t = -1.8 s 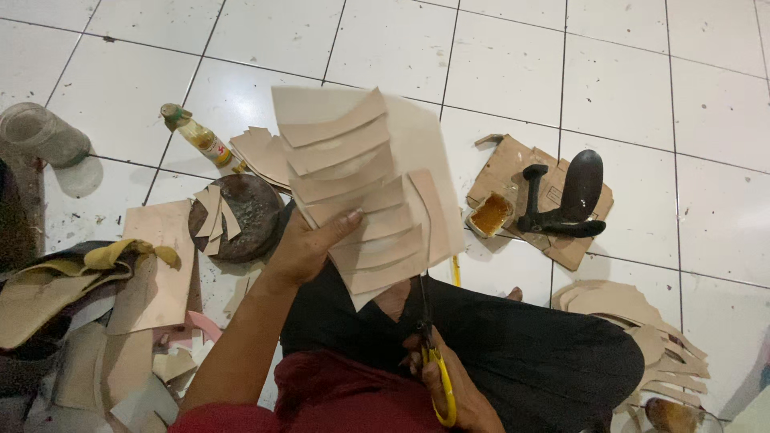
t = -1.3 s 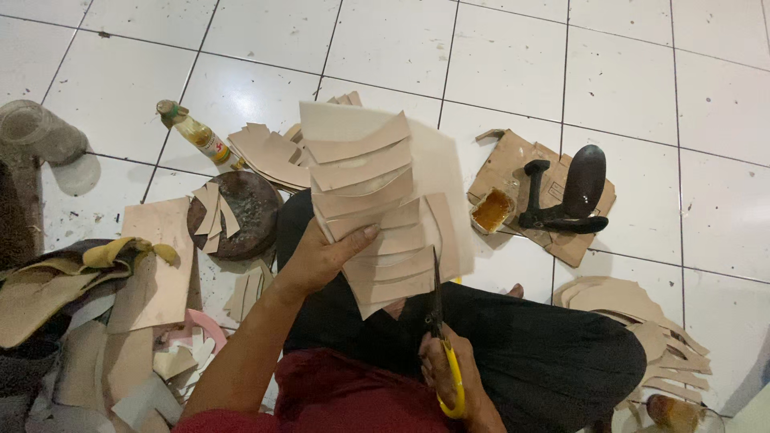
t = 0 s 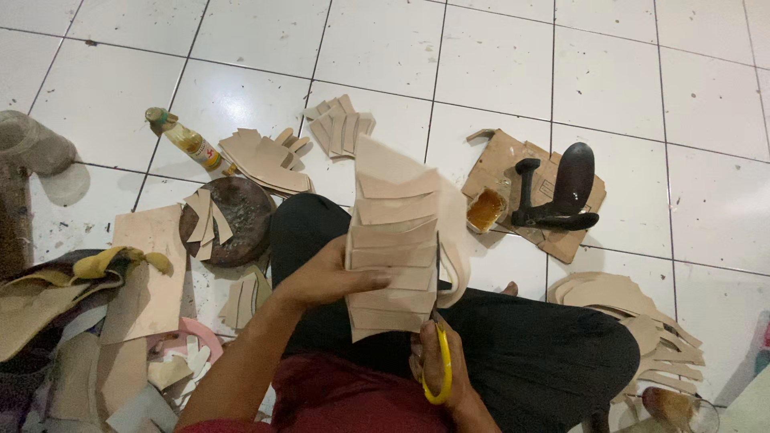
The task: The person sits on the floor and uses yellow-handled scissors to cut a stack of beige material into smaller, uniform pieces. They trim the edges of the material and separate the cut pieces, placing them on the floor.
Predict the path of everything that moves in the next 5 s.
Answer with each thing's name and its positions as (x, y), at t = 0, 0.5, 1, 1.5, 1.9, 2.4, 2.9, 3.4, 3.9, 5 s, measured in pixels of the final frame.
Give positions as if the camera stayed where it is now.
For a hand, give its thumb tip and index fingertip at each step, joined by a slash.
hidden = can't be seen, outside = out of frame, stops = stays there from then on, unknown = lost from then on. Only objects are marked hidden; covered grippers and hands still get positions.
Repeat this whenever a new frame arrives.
yellow-handled scissors: (436, 320) (430, 323) (444, 305) (442, 302) (411, 308) (450, 286) (514, 265) (500, 275) (457, 316) (414, 334)
white sheet with rows of beige strips: (397, 241) (387, 241) (399, 254) (402, 262) (362, 285) (355, 306) (414, 244) (395, 283) (349, 243) (359, 255)
left hand: (385, 282)/(400, 249) (373, 232)/(380, 207) (387, 244)/(394, 220) (392, 255)/(401, 234) (358, 274)/(368, 249) (332, 282)/(367, 267) (343, 263)/(348, 225) (345, 296)/(370, 266) (345, 241)/(355, 194) (351, 260)/(381, 214)
right hand: (425, 321)/(416, 335) (424, 336)/(397, 337) (431, 321)/(424, 334) (431, 314)/(426, 331) (410, 306)/(390, 327) (408, 299)/(420, 284) (466, 257)/(484, 251) (459, 273)/(472, 267) (455, 316)/(437, 325) (410, 346)/(420, 364)

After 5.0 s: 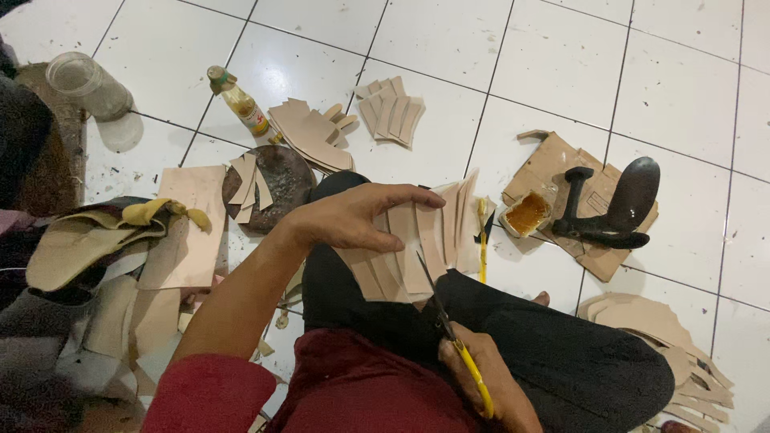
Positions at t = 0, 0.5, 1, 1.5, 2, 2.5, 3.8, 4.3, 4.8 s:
yellow-handled scissors: (448, 330) (451, 334) (441, 328) (432, 323) (431, 336) (521, 296) (514, 289) (499, 295) (472, 315)
white sheet with rows of beige strips: (415, 243) (427, 264) (421, 276) (415, 280) (400, 256) (400, 256) (442, 265) (440, 226) (442, 226)
small white panel with beige strips: hidden hidden hidden hidden (308, 302) (359, 216) (407, 118) stops
left hand: (406, 246)/(439, 204) (422, 268)/(458, 223) (420, 271)/(454, 238) (404, 282)/(440, 237) (326, 288)/(353, 245) (363, 175)/(360, 166) (412, 212)/(435, 219) (415, 242)/(419, 222) (415, 235)/(422, 218)
right hand: (442, 340)/(450, 360) (439, 331)/(429, 341) (428, 337)/(418, 338) (422, 329)/(421, 350) (417, 347)/(420, 356) (544, 300)/(502, 313) (478, 288)/(477, 288) (497, 304)/(467, 294) (473, 326)/(444, 319)

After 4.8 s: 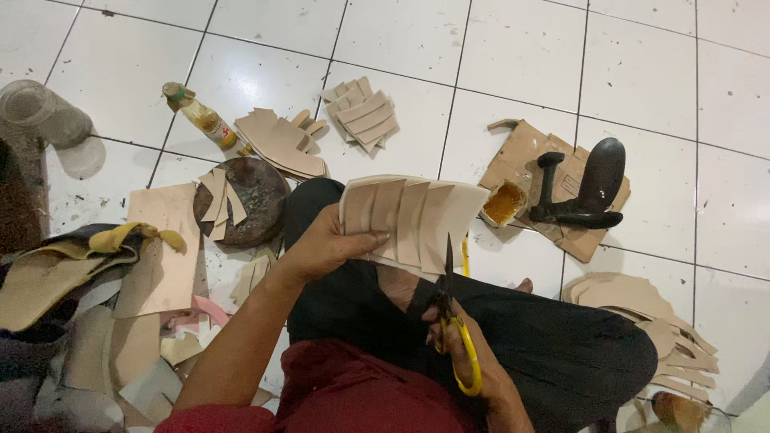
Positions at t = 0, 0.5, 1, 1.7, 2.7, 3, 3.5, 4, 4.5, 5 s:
yellow-handled scissors: (450, 310) (446, 314) (449, 321) (488, 293) (497, 283) (503, 241) (504, 238) (494, 242) (489, 248) (485, 250)
white sheet with rows of beige strips: (411, 225) (413, 235) (424, 256) (379, 156) (360, 114) stops
long white piece with one beige strip: (427, 217) (427, 217) (427, 217) (427, 217) (449, 234) (447, 234) (451, 238) (411, 269) (358, 312) (358, 314)
left hand: (384, 238)/(389, 219) (398, 250)/(400, 236) (415, 275)/(420, 255) (377, 175)/(369, 143) (432, 217)/(435, 188) (429, 218)/(436, 191) (448, 230)/(451, 213) (388, 242)/(394, 230) (320, 296)/(315, 263) (216, 224)/(204, 215)
right hand: (451, 322)/(425, 317) (435, 317)/(425, 323) (452, 303)/(427, 321) (486, 299)/(460, 312) (495, 281)/(471, 294) (489, 242)/(497, 259) (487, 239)/(498, 258) (478, 243)/(488, 256) (472, 254)/(480, 264) (469, 255)/(482, 275)

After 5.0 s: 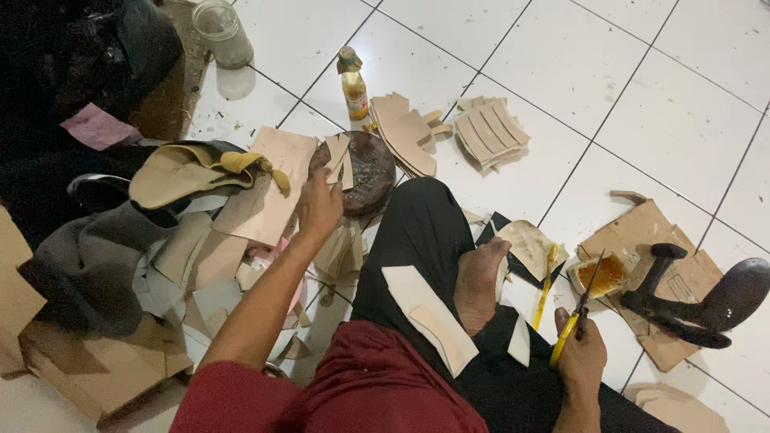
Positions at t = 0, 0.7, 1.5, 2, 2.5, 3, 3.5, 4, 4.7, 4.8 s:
yellow-handled scissors: (579, 313) (579, 311) (576, 312) (589, 314) (589, 312) (587, 311) (587, 311) (588, 309) (636, 339) (660, 359)
long white piece with one beige strip: (430, 319) (430, 319) (430, 319) (430, 319) (452, 320) (446, 254) (449, 230) (450, 235) (446, 240) (447, 241)
left hand: (339, 183)/(330, 171) (333, 186)/(329, 170) (332, 183)/(332, 177) (435, 239)/(439, 230) (436, 301)/(440, 291) (438, 259)/(437, 248) (445, 263)/(448, 221) (450, 251)/(450, 219) (438, 254)/(437, 234) (439, 255)/(436, 235)
right hand: (560, 310)/(564, 336) (559, 312)/(562, 329) (559, 312)/(564, 333) (568, 307)/(571, 331) (567, 309)/(572, 333) (562, 306)/(569, 329) (563, 306)/(571, 329) (564, 305)/(572, 326) (613, 346)/(629, 345) (640, 346)/(658, 346)

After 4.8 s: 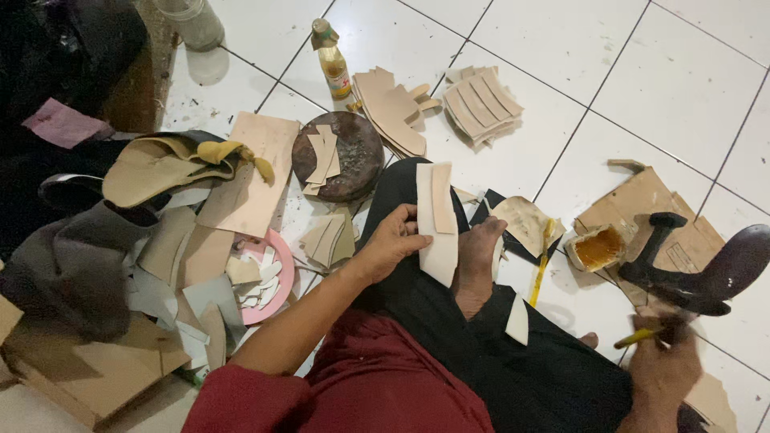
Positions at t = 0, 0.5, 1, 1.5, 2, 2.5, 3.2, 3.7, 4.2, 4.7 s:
yellow-handled scissors: (659, 331) (752, 365) (704, 343) (686, 334) (677, 340) stops
long white piece with one beige strip: (438, 223) (438, 218) (450, 215) (454, 215) (451, 214) (477, 224) (436, 263) stops
curved beige strip: hidden hidden hidden hidden hidden hidden (320, 162) (320, 154) (431, 265) (447, 281)
left hand: (429, 239)/(427, 218) (432, 238)/(429, 214) (441, 237)/(433, 213) (442, 235)/(436, 210) (442, 239)/(437, 209) (465, 253)/(461, 219) (340, 198)/(340, 197) (321, 176)/(313, 171) (401, 261)/(408, 258) (415, 266)/(417, 258)
right hand: (639, 318)/(657, 317) (727, 373)/(721, 375) (678, 342)/(682, 360) (669, 344)/(677, 356) (545, 307)/(543, 303) (503, 279)/(510, 259) (499, 279)/(506, 259) (523, 300)/(520, 289) (481, 306)/(491, 274) (468, 285)/(466, 301)

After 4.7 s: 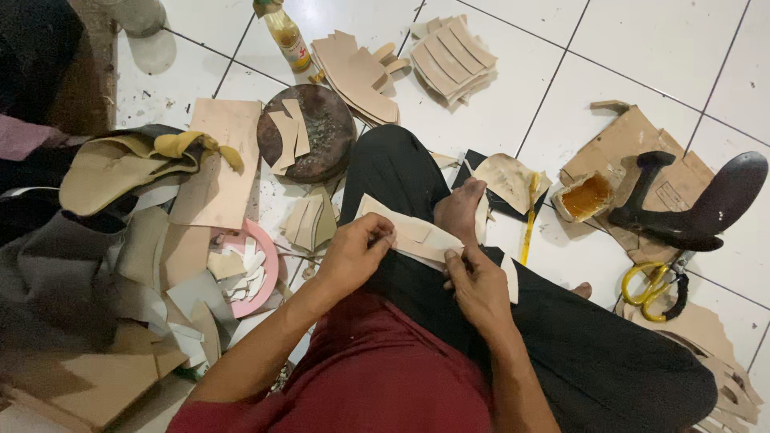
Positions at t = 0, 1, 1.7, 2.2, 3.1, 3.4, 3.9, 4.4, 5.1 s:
yellow-handled scissors: (664, 279) (664, 279) (664, 279) (664, 279) (664, 279) (664, 279) (668, 276) (662, 278) (716, 329)
long white piece with one beige strip: (411, 233) (411, 233) (411, 233) (411, 233) (411, 233) (422, 239) (427, 218) (438, 197) (421, 182)
curved beige strip: (421, 249) (420, 282) (422, 249) (428, 249) (464, 284) (573, 263) (555, 260) stops
left hand: (390, 238)/(393, 229) (425, 272)/(433, 264) (396, 248)/(391, 248) (396, 245)/(392, 247) (408, 243)/(420, 218) (404, 230)/(420, 209) (410, 226)/(410, 188) (421, 210)/(425, 185) (417, 226)/(413, 190)
right hand: (446, 250)/(447, 266) (448, 275)/(444, 279) (454, 258)/(450, 250) (463, 255)/(463, 246) (466, 285)/(459, 280) (584, 272)/(581, 266) (657, 296)/(673, 314) (645, 286)/(667, 301) (470, 216)/(480, 204)

